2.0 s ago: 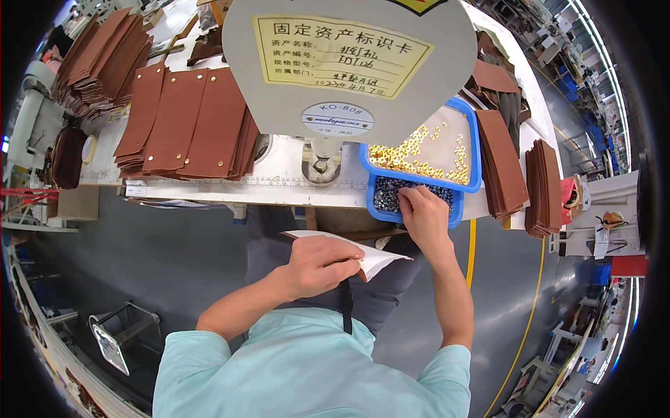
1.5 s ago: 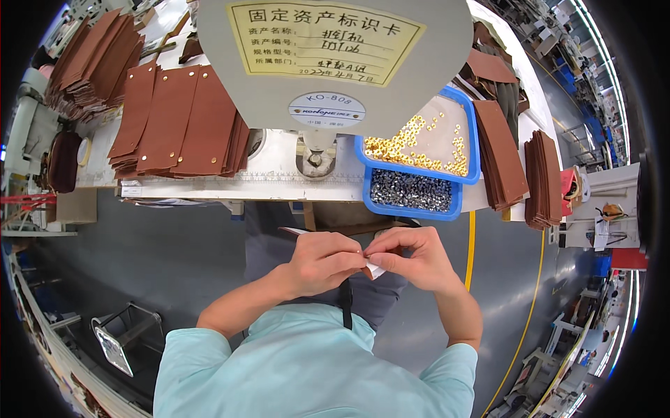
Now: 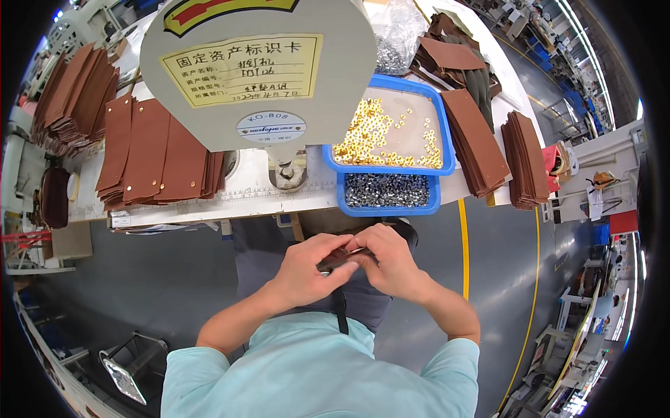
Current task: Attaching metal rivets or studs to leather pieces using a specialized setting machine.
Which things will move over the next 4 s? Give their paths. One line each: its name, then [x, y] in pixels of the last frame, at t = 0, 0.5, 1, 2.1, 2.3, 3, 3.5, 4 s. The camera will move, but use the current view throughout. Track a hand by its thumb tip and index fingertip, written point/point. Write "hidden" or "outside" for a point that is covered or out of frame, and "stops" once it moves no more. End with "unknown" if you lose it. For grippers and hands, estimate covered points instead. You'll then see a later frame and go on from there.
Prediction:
brown leather panel with white backing: [341, 258] [349, 260] [337, 242] [330, 263] [333, 252] [342, 242] [342, 244] [338, 255]
left hand: [352, 261]/[353, 240] [354, 272]/[349, 255] [321, 260]/[330, 249] [335, 259]/[340, 248] [334, 257]/[338, 245] [329, 261]/[332, 259] [331, 269]/[336, 266] [331, 276]/[335, 272]
right hand: [353, 257]/[353, 248] [353, 263]/[352, 253] [388, 143]/[385, 136] [345, 252]/[348, 244] [349, 245]/[350, 235] [372, 192]/[372, 187] [387, 198]/[385, 190] [356, 264]/[348, 258]

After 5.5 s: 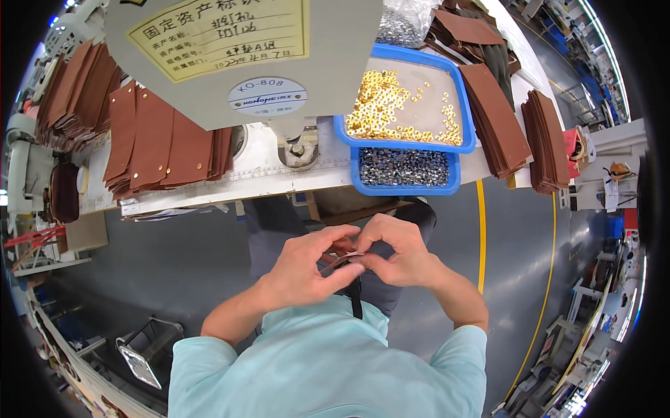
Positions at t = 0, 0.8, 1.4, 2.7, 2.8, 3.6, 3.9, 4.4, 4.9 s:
brown leather panel with white backing: [343, 258] [357, 236] [356, 222] [358, 237] [356, 232] [359, 251] [368, 258] [363, 260] [356, 270]
left hand: [359, 264]/[359, 241] [305, 254]/[300, 229] [340, 251]/[344, 236] [352, 232]/[356, 211] [351, 233]/[355, 216] [352, 259]/[352, 259] [351, 259]/[356, 257] [352, 262]/[353, 257] [350, 265]/[351, 262]
right hand: [359, 259]/[361, 250] [417, 113]/[419, 105] [419, 107]/[419, 102] [364, 216]/[365, 211] [368, 215]/[367, 207] [398, 168]/[397, 163] [393, 167]/[392, 161] [383, 216]/[377, 207] [365, 267]/[361, 263]

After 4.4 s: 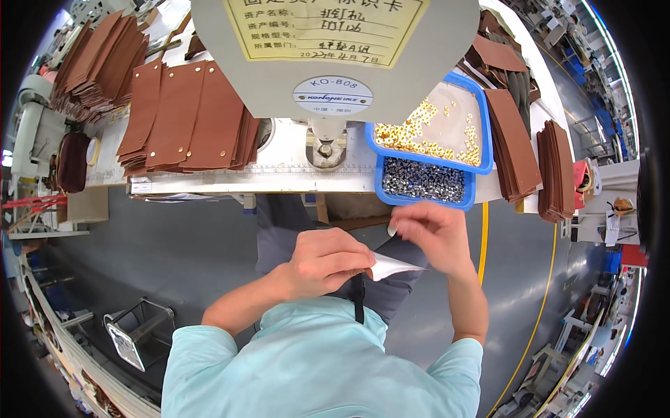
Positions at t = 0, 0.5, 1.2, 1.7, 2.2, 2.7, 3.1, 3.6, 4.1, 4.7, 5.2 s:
brown leather panel with white backing: [379, 265] [370, 274] [370, 275] [369, 268] [367, 272] [364, 253] [337, 237] [349, 241] [357, 260] [361, 241] [364, 237]
left hand: [367, 267]/[370, 261] [364, 269]/[367, 266] [361, 271]/[364, 265] [373, 276]/[378, 257] [373, 287]/[373, 258] [362, 267]/[367, 235] [332, 242]/[347, 229] [342, 230]/[348, 206] [358, 241]/[366, 236] [352, 250]/[359, 238] [356, 252]/[359, 249]
right hand: [401, 225]/[396, 216] [379, 273]/[375, 268] [377, 273]/[373, 265] [374, 274]/[376, 262] [374, 270]/[372, 265] [370, 253]/[373, 229] [445, 116]/[447, 109] [451, 113]/[450, 108] [370, 244]/[373, 235] [386, 236]/[385, 228] [430, 181]/[430, 176]

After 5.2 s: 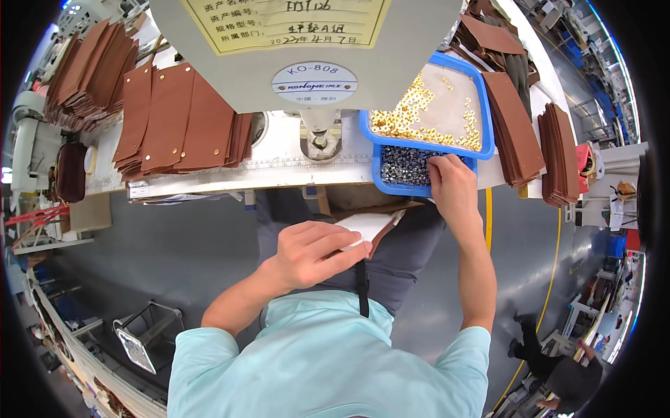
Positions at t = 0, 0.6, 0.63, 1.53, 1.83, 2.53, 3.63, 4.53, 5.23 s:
brown leather panel with white backing: [363, 230] [366, 244] [365, 244] [365, 260] [366, 262] [367, 227] [201, 111] stops
brown leather panel with white backing: [514, 124] [514, 124] [514, 124] [514, 124] [514, 124] [514, 124] [514, 124] [506, 121] [424, 157]
left hand: [356, 245]/[359, 243] [357, 257]/[364, 255] [357, 257]/[364, 254] [362, 263]/[365, 255] [365, 266]/[367, 256] [345, 246]/[347, 228] [198, 127]/[190, 103] [331, 235]/[330, 230] [385, 208]/[389, 182]
right hand: [430, 168]/[430, 164] [380, 249]/[371, 247] [379, 249]/[370, 247] [372, 271]/[375, 254] [372, 270]/[377, 255] [395, 217]/[414, 192] [432, 220]/[432, 211] [508, 152]/[513, 137] [439, 234]/[439, 216]

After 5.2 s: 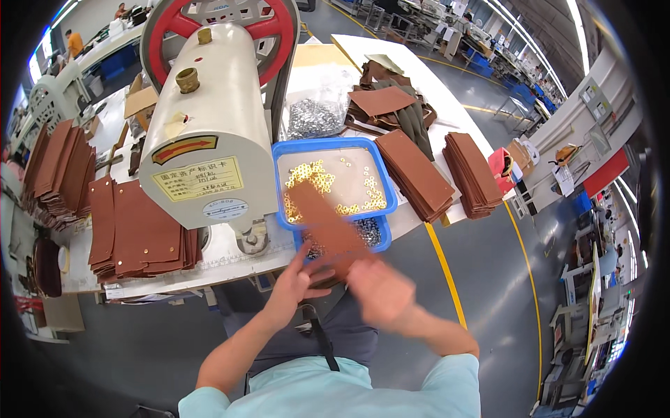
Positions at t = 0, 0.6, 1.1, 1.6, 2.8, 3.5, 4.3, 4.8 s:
brown leather panel with white backing: [331, 230] [297, 308] [287, 302] [301, 317] [310, 318] [310, 317] [305, 303] [305, 307]
left hand: [314, 278]/[314, 257] [283, 287]/[283, 271] [266, 277]/[276, 267] [300, 287]/[310, 275] [308, 310]/[311, 298] [309, 313]/[308, 304] [307, 316]/[309, 312] [309, 327]/[309, 325]
right hand: [365, 285]/[357, 271] [339, 181]/[338, 173] [345, 184]/[346, 182] [312, 284]/[308, 278] [315, 305]/[318, 296] [317, 311]/[316, 300] [322, 247]/[320, 242] [334, 242]/[332, 237]

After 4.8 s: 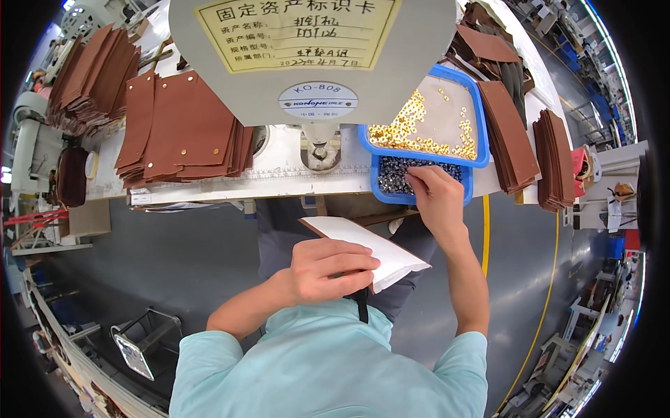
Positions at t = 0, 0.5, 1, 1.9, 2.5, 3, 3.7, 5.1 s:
brown leather panel with white backing: [368, 251] [356, 246] [354, 247] [356, 253] [380, 277] [374, 277] [367, 236] [356, 246]
left hand: [363, 274]/[365, 273] [362, 274]/[369, 276] [365, 277]/[368, 279] [362, 275]/[366, 267] [366, 276]/[370, 266] [376, 286]/[383, 255] [359, 250]/[365, 239] [353, 236]/[362, 217]
right hand: [410, 179]/[411, 173] [389, 271]/[382, 264] [382, 271]/[376, 269] [386, 277]/[380, 266] [388, 280]/[382, 265] [381, 277]/[382, 266] [432, 117]/[432, 113] [366, 233]/[367, 225]

